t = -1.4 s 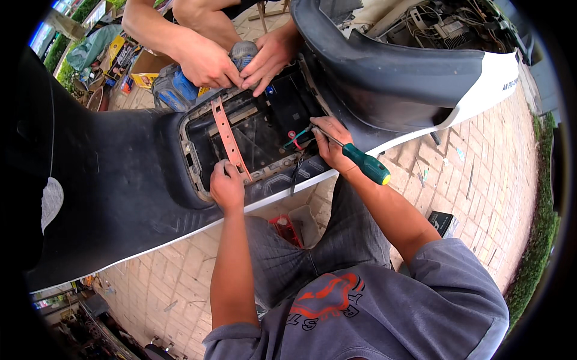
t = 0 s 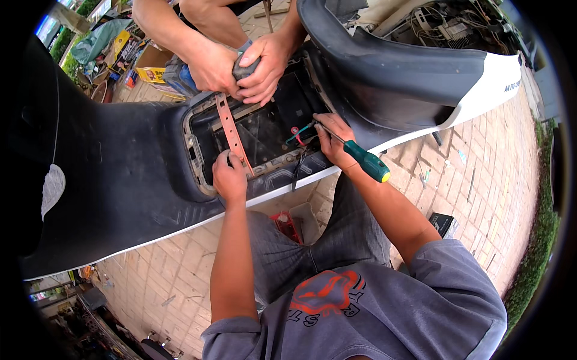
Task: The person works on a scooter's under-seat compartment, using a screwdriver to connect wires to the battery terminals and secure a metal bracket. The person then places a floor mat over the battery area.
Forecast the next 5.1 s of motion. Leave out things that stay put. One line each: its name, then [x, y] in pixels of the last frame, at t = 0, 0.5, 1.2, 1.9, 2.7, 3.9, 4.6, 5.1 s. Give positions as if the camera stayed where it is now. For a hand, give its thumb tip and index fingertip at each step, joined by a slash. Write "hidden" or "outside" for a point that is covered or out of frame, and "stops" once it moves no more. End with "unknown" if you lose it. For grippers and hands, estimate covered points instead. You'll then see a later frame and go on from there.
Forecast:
left hand: [232, 154]/[230, 153] [231, 154]/[230, 153] [268, 155]/[265, 149] [274, 162]/[270, 157] [272, 161]/[267, 155] unknown

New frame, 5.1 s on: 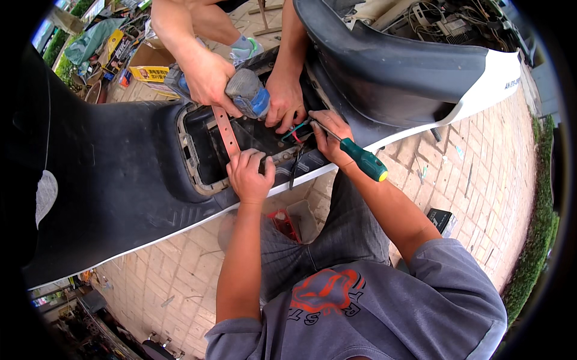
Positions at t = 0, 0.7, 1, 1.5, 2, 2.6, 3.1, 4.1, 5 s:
green and yellow screwdriver: [350, 147] [350, 147] [349, 148] [350, 147] [349, 147] [344, 130] [285, 49] [273, 54] [261, 58]
green wire: [298, 126] [298, 126] [298, 126] [298, 126] [299, 127] [288, 122] [276, 110] [273, 115] [269, 107]
right hand: [314, 123]/[312, 113] [314, 124]/[312, 113] [314, 124]/[311, 114] [314, 124]/[311, 114] [314, 124]/[312, 114] [306, 111]/[303, 101] [274, 79]/[274, 75] [267, 83]/[274, 79] [260, 70]/[265, 68]

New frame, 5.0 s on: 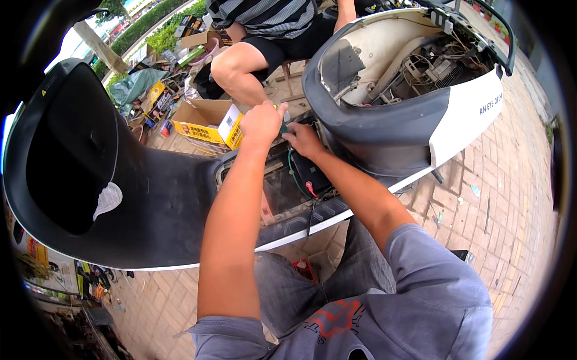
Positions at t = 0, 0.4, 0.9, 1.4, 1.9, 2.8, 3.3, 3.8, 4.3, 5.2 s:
green and yellow screwdriver: [283, 126] [282, 127] [287, 124] [278, 124] [281, 122] [281, 117] [279, 128] [279, 128] [279, 112] [270, 113]
green wire: [290, 167] [288, 167] [290, 166] hidden hidden hidden hidden hidden hidden [282, 157]
left hand: [282, 114]/[268, 105] [281, 112]/[272, 106] [281, 119]/[279, 110] [296, 156]/[278, 148] [310, 157]/[288, 153] [308, 158]/[289, 152] [308, 160]/[288, 152] [309, 159]/[288, 151] [308, 159]/[288, 150] [297, 160]/[280, 153]
right hand: [282, 136]/[287, 135] [282, 140]/[286, 136] [285, 132]/[284, 119] [270, 123]/[267, 108] [272, 124]/[269, 108] [270, 120]/[271, 110] [268, 104]/[272, 117] [262, 110]/[267, 121] [263, 107]/[266, 116] [256, 108]/[264, 118]

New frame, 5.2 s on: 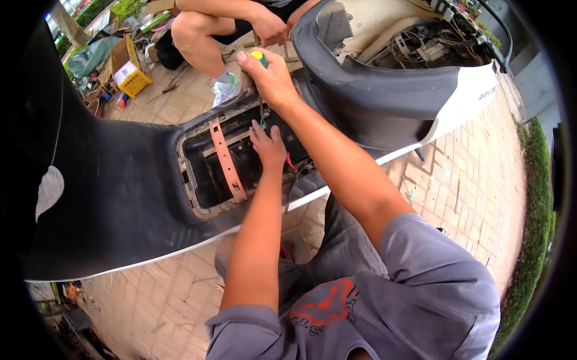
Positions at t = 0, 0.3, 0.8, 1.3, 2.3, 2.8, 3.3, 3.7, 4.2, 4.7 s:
green and yellow screwdriver: [260, 70] [306, 122] [295, 127] [291, 138] [289, 135] [297, 133] [291, 123] [294, 129] [295, 119] [403, 194]
black cable with red terminal: [294, 177] [293, 179] [294, 180] [296, 181] [302, 181] [302, 186] [299, 186] [300, 192] [298, 182] [295, 163]
left hand: [276, 129]/[257, 121] [293, 161]/[285, 149] [294, 161]/[287, 152] [295, 166]/[287, 156] [298, 164]/[290, 153] [297, 164]/[289, 154] [296, 165]/[288, 155] [296, 165]/[288, 157] [293, 161]/[286, 153] [295, 172]/[290, 165]
right hand: [244, 62]/[251, 76] [301, 101]/[298, 113] [287, 110]/[285, 122] [276, 118]/[286, 134] [279, 120]/[279, 129] [276, 127]/[278, 134] [272, 122]/[278, 131] [272, 130]/[275, 135] [273, 117]/[281, 121] [389, 199]/[398, 197]

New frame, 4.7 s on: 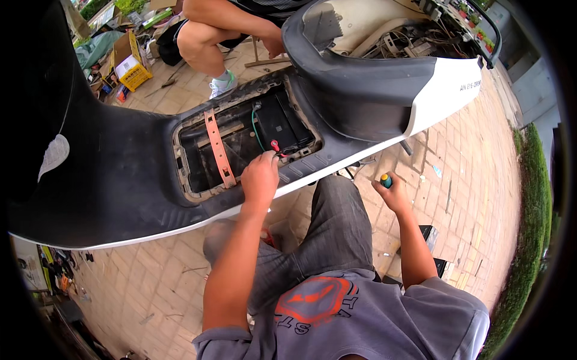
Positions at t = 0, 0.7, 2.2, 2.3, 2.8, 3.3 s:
black cable with red terminal: [278, 152] [268, 144] [284, 152] [282, 151] [286, 154] hidden
left hand: [277, 160]/[273, 153] [260, 147]/[255, 145] [287, 128]/[281, 128] [285, 128]/[280, 127] [291, 132]/[288, 130] [287, 140]/[287, 136]
right hand: [372, 187]/[381, 185] [277, 158]/[277, 146] [289, 175]/[289, 165] [287, 172]/[288, 165] [292, 178]/[292, 173] [455, 58]/[456, 53]

